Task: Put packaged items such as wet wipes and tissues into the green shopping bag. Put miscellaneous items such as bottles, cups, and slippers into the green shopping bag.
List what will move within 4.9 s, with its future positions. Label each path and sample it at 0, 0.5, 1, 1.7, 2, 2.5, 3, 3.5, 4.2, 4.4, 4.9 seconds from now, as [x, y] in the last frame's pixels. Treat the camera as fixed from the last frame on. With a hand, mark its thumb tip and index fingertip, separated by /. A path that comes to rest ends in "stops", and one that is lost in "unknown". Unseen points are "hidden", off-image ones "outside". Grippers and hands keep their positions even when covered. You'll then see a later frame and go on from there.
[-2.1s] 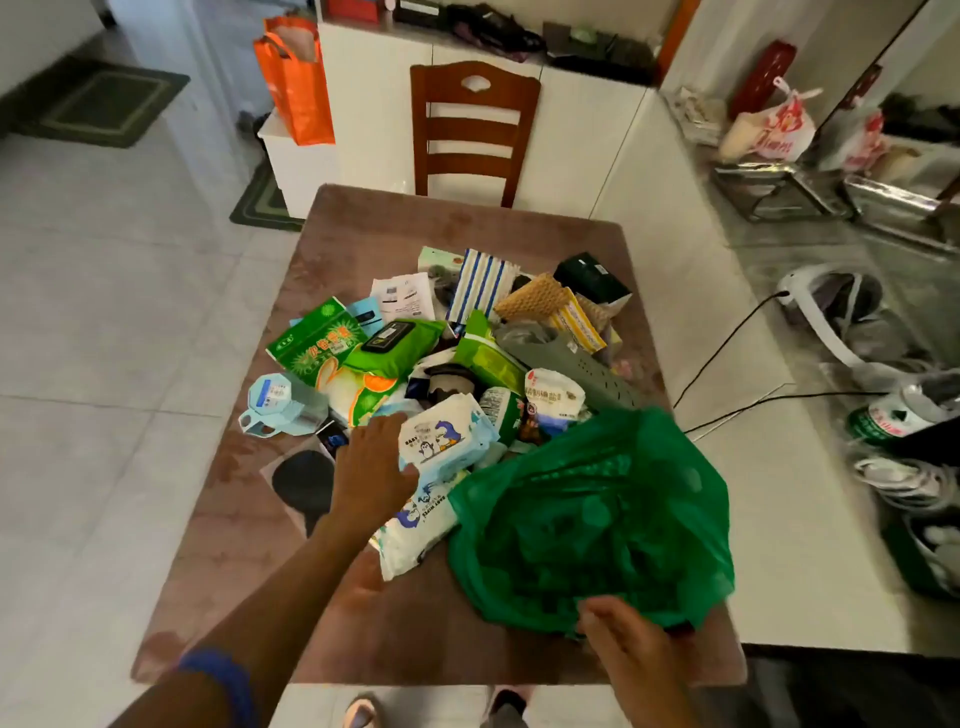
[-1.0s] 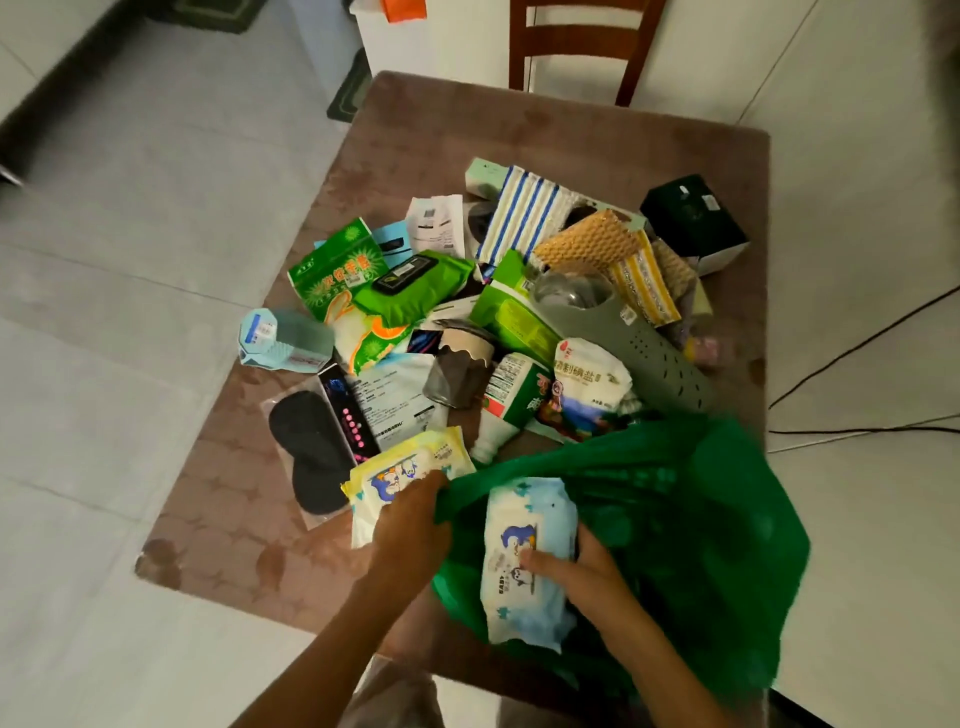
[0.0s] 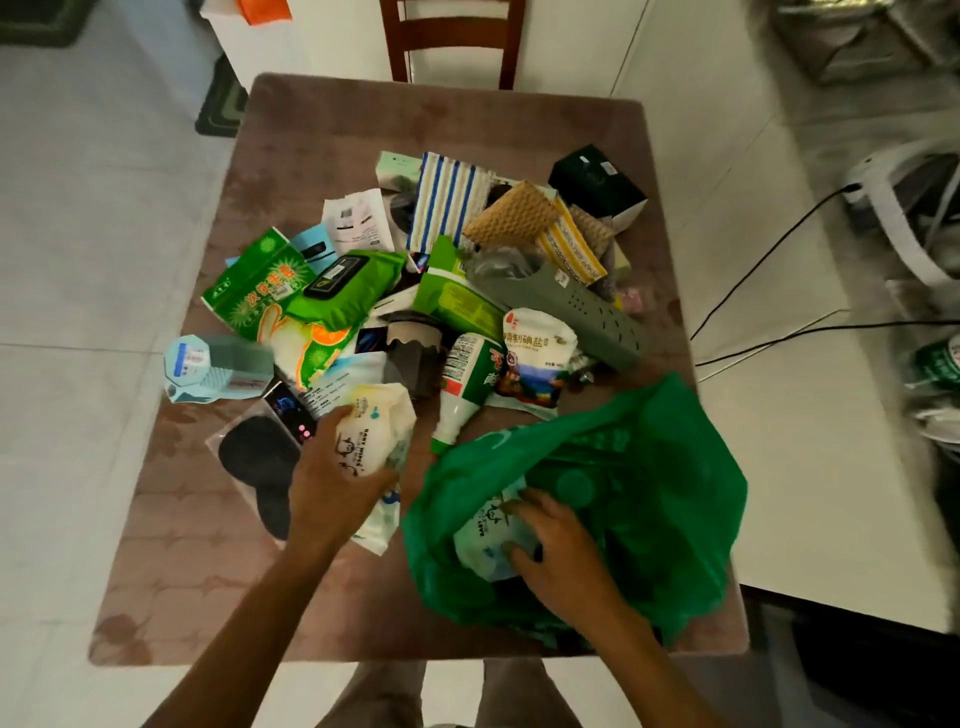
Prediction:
green shopping bag: [585, 510] [619, 512] [604, 512] [576, 506] [576, 506] [576, 506] [576, 506] [566, 504] [567, 480] [569, 485] [557, 488]
blue and white wet wipes pack: [492, 536] [522, 527] [502, 527] [474, 510] stops
yellow and white wet wipes pack: [375, 458] [585, 514] [544, 510] stops
white printed salt pouch: [534, 359] [534, 359] [534, 359] [537, 348] [537, 351] [716, 350] [636, 476] [632, 453] stops
white and green bottle: [466, 384] [466, 384] [466, 384] [466, 384] [466, 384] [466, 384] [466, 384] [456, 393] [590, 447] [574, 417] [606, 404]
grey-green perforated holder with clear dome: [558, 305] [558, 305] [558, 305] [558, 305] [558, 305] [558, 305] [558, 305] [558, 305] [558, 305] [558, 305] [532, 281]
left hand: [406, 470]/[354, 402] [491, 534]/[509, 457] [476, 566]/[469, 462] [544, 586]/[564, 520] [557, 571]/[583, 516] [543, 597]/[554, 524] [524, 542]/[558, 510] [451, 537]/[457, 504] [467, 427]/[447, 359] [452, 446]/[462, 374] [441, 466]/[467, 453]
right hand: [504, 539]/[508, 491] [578, 515]/[592, 483] [570, 532]/[569, 487] [547, 352]/[576, 338] [547, 352]/[559, 343] [713, 339]/[700, 323] [606, 450]/[612, 463] [489, 396]/[445, 355] [572, 479]/[571, 407] [587, 448]/[579, 387] [541, 324]/[558, 257]

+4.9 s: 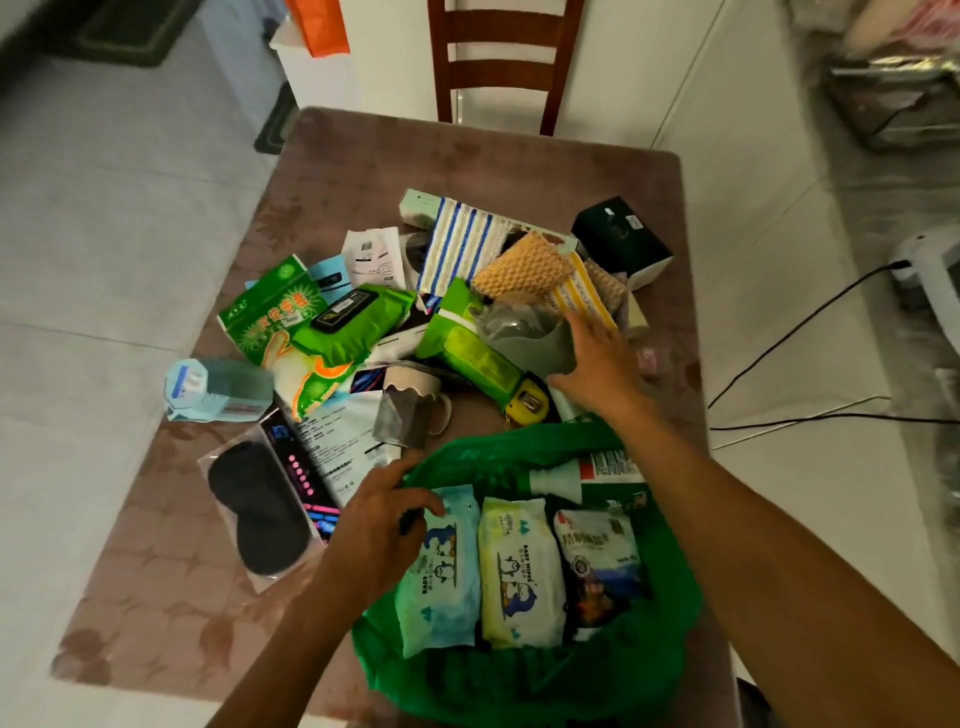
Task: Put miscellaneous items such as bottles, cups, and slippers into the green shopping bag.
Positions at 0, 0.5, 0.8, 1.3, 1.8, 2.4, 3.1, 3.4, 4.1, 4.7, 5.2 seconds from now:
green shopping bag: [525, 578] [531, 574] [519, 602] [523, 591] [523, 591] [523, 591] [523, 591] [523, 591] [523, 578] stops
grey-green perforated holder with clear dome: [537, 336] [665, 269] [532, 537] [509, 503] [600, 525] stops
beige and smoky grey cup: [408, 405] [408, 405] [408, 405] [412, 396] [442, 501] [397, 517] hidden hidden hidden [389, 538] [389, 538]
packaged black eye mask: [270, 497] [270, 497] [270, 497] [270, 497] [270, 497] [256, 494] [337, 443] [504, 454] [463, 537] stops
pale green ribbed container: [567, 402] [567, 402] [567, 402] [567, 402] [567, 402] [567, 402] [567, 402] [567, 402] [568, 381] [568, 424] [472, 581]
left hand: [417, 524]/[444, 515] [402, 531]/[415, 448] [374, 533]/[402, 467] [440, 415]/[394, 385] [442, 564]/[418, 462] [298, 505]/[294, 494] [386, 541]/[350, 446] [486, 597]/[445, 455] [485, 539]/[477, 488] [330, 566]/[341, 510] [388, 422]/[372, 403]
right hand: [544, 380]/[568, 312] [612, 380]/[677, 274] [527, 576]/[506, 482] [535, 560]/[540, 505] [439, 504]/[480, 434] [388, 538]/[404, 501] [396, 494]/[424, 411] [490, 480]/[490, 449] [553, 402]/[558, 405] [552, 454]/[556, 422] [487, 524]/[495, 530]

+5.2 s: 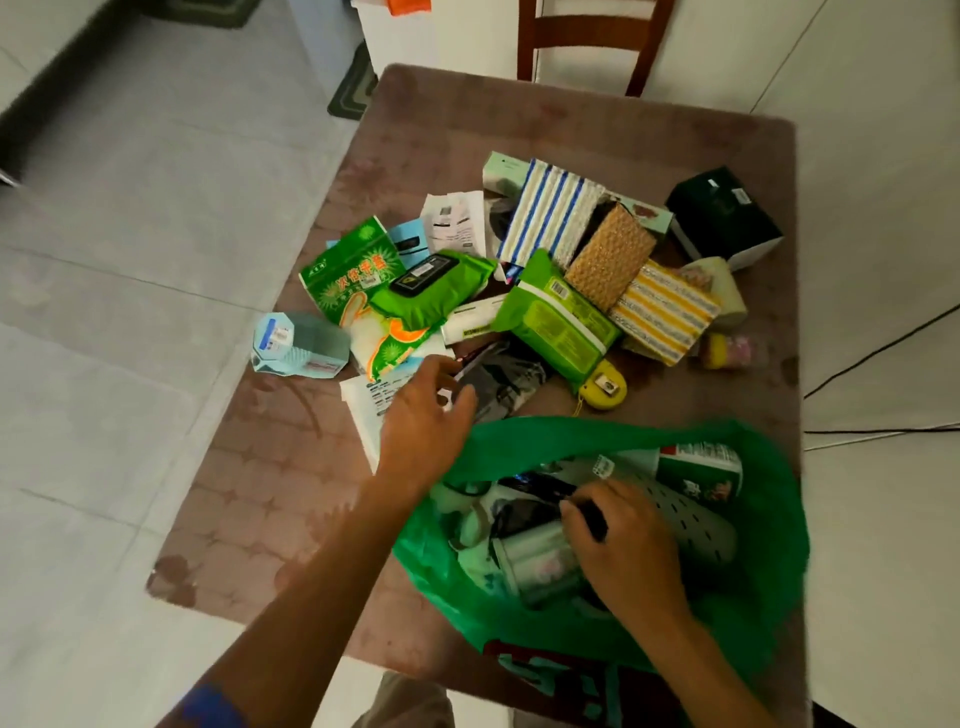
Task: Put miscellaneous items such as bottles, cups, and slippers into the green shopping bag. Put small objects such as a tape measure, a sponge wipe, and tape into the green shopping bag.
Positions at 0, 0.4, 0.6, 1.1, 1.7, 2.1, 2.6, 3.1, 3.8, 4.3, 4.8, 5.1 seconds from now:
green shopping bag: [607, 563] [607, 563] [607, 563] [607, 563] [607, 563] [607, 563] [588, 593] [591, 563] [585, 558] [592, 550] [612, 548] [624, 542]
packaged black eye mask: [498, 378] [490, 376] [489, 377] [602, 418] [620, 565] [635, 560] stops
flat white printed packet: [375, 408] [375, 408] [375, 408] [375, 408] [412, 408] [334, 400] [656, 500] [669, 642] [669, 642] [669, 642] hidden hidden
yellow tape measure: [603, 386] [603, 386] [603, 386] [603, 386] [603, 386] [603, 386] [603, 386] [603, 386] [603, 386] [603, 386] [627, 346] [518, 499]
left hand: [470, 391]/[452, 371] [482, 407]/[446, 374] [477, 414]/[445, 397] [557, 462]/[549, 445] [410, 437]/[377, 435] [358, 438]/[360, 409] [520, 640]/[523, 616] [507, 513]/[470, 445] [469, 521]/[483, 502] [523, 473]/[534, 464] [445, 447]/[485, 397] [448, 435]/[497, 382]
right hand: [564, 505]/[572, 512] [611, 508]/[609, 501] [604, 486]/[601, 481] [607, 454]/[594, 381] [608, 564]/[608, 510] [595, 494]/[605, 458] [674, 492]/[666, 462] [730, 533]/[801, 491] [800, 544]/[836, 470] [629, 377]/[641, 380] [603, 363]/[632, 343] [512, 521]/[506, 472]

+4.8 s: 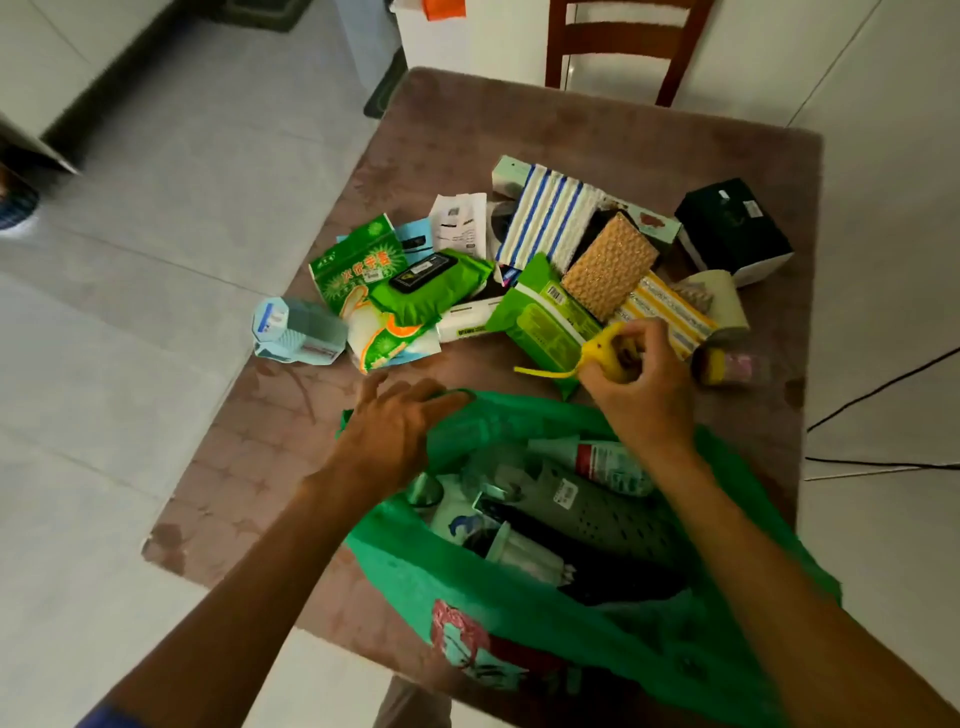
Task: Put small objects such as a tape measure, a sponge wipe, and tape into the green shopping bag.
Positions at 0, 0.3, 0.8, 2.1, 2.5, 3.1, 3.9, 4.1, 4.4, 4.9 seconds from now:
green shopping bag: [578, 555] [589, 550] [552, 532] [532, 536] [539, 543] [532, 528] [531, 536] [547, 525] [566, 559] [537, 537]
yellow tape measure: [606, 353] [477, 496] [471, 508] [471, 508] [471, 508] [471, 508] [471, 508] [471, 508] [471, 508] hidden
lime green wipes pack with white seam: [545, 318] [545, 318] [547, 308] [480, 512] [480, 512] [480, 512] [480, 512] [480, 512] [480, 512] [569, 566]
yellow striped sponge: [669, 314] [669, 314] [669, 314] [669, 314] [623, 315] [454, 455] stops
orange-tan woven sponge: [609, 266] [609, 266] [609, 266] [609, 266] [609, 266] [609, 266] [571, 442] [563, 464] [632, 486] [632, 486]
beige-brown woven sponge: hidden hidden hidden [660, 321] [660, 321] [660, 321] [660, 321] [660, 321] [660, 321] [672, 339]
left hand: [421, 440]/[464, 394] [423, 428]/[475, 380] [472, 399]/[501, 381] [438, 438]/[472, 408] [440, 406]/[476, 381] [440, 395]/[477, 375] [515, 359]/[514, 363] [512, 317]/[510, 326] [510, 435]/[496, 435] [569, 585]/[610, 522]
right hand: [582, 368]/[612, 350] [476, 518]/[475, 469] [549, 340]/[577, 285] [576, 374]/[591, 347] [626, 323]/[637, 328] [545, 370]/[520, 351] [617, 485]/[597, 448] [585, 492]/[577, 460] [688, 588]/[719, 539] [671, 361]/[676, 343]

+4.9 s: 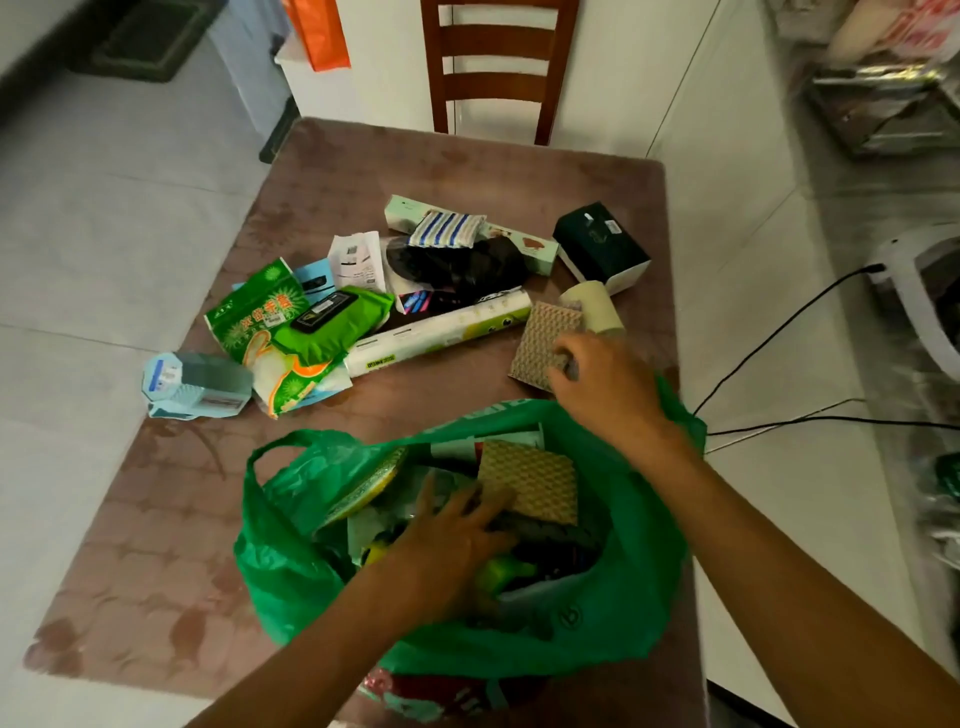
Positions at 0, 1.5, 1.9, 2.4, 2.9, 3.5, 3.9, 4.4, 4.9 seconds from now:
green shopping bag: [473, 548] [473, 548] [449, 542] [495, 528] [485, 531] [466, 526] [473, 539] [488, 502] [476, 522]
lime green wipes pack with white seam: [495, 570] hidden [363, 525] stops
beige-brown woven sponge: [545, 345] [456, 550] [453, 533] stops
small pink jar with yellow lid: [609, 363] [609, 363] [615, 362] [593, 358] [422, 424] [418, 396] stops
pale green mug with gold ring handle: [593, 308] [593, 308] [593, 308] [593, 308] [593, 308] [579, 303] [456, 355] [400, 415] [430, 421]
left hand: [491, 586]/[522, 520] [419, 512]/[427, 504] [446, 442]/[458, 387] [401, 389]/[406, 381] [398, 397]/[400, 398] [403, 413]/[403, 405] [396, 411]/[394, 404] [337, 372]/[320, 338] [349, 328]/[302, 323]
right hand: [550, 364]/[554, 348] [538, 452]/[541, 456] [614, 367]/[625, 346] [604, 360]/[608, 348] [449, 450]/[443, 413] [560, 331]/[594, 296] [450, 427]/[474, 296] [408, 443]/[411, 380] [481, 452]/[482, 394]

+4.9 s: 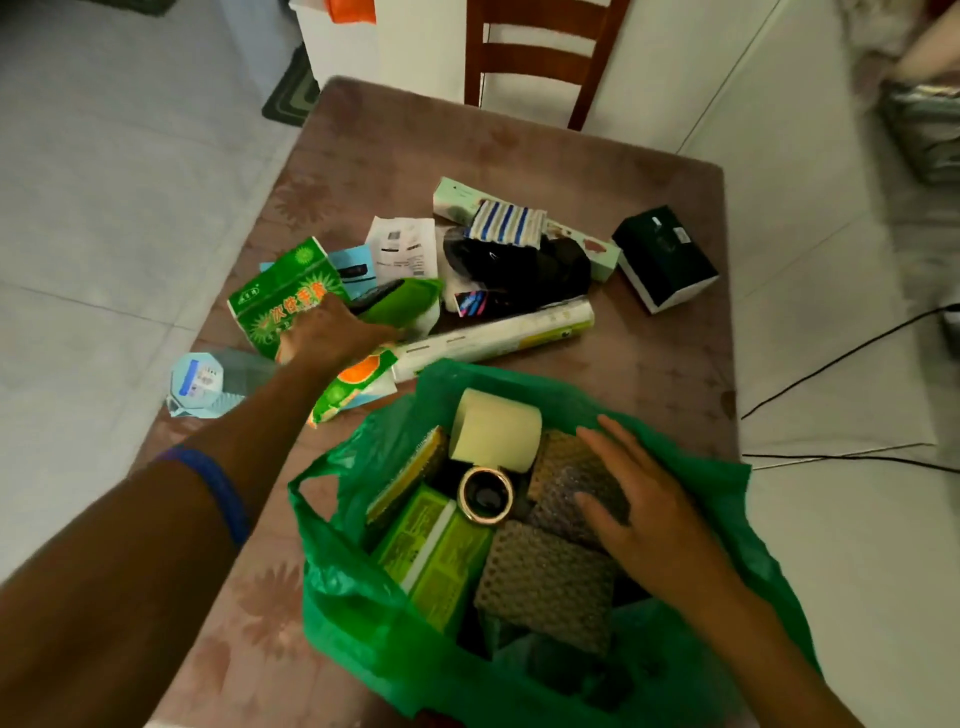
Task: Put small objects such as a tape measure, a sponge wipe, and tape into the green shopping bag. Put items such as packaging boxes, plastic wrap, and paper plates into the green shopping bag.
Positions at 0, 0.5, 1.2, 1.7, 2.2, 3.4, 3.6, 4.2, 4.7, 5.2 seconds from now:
green shopping bag: [540, 555] [540, 555] [592, 552] [556, 555] [570, 542] [570, 542] [570, 542] [570, 542] [570, 542] [572, 579]
lime green wipes pack with white seam: [434, 555] [434, 555] [434, 555] [434, 555] [476, 570] [466, 576] stops
green wipes pack with black lid: [396, 305] [609, 602] [653, 582] stops
light blue faceted mug: [214, 384] [214, 384] [214, 384] [214, 384] [214, 384] [262, 333] [491, 408] [521, 498] [529, 509] [529, 509]
green and orange disposable gloves packet: [300, 312] [300, 312] [300, 312] [300, 312] [300, 312] [300, 312] [300, 312] [305, 334] [291, 318] [571, 416]
left hand: [407, 331]/[345, 317] [580, 668]/[563, 525] [431, 409]/[440, 382] [433, 511]/[412, 526] [367, 489]/[346, 400] [278, 369]/[195, 301] [487, 494]/[468, 359] [367, 389]/[370, 399] [297, 362]/[290, 367] [474, 538]/[492, 491]
right hand: [573, 493]/[575, 426] [704, 464]/[742, 385] outside [549, 558]/[533, 468] [501, 568]/[474, 513] [470, 470]/[476, 392] [468, 487]/[502, 323] [530, 468]/[547, 472] [622, 482]/[617, 466] [675, 411]/[677, 369]

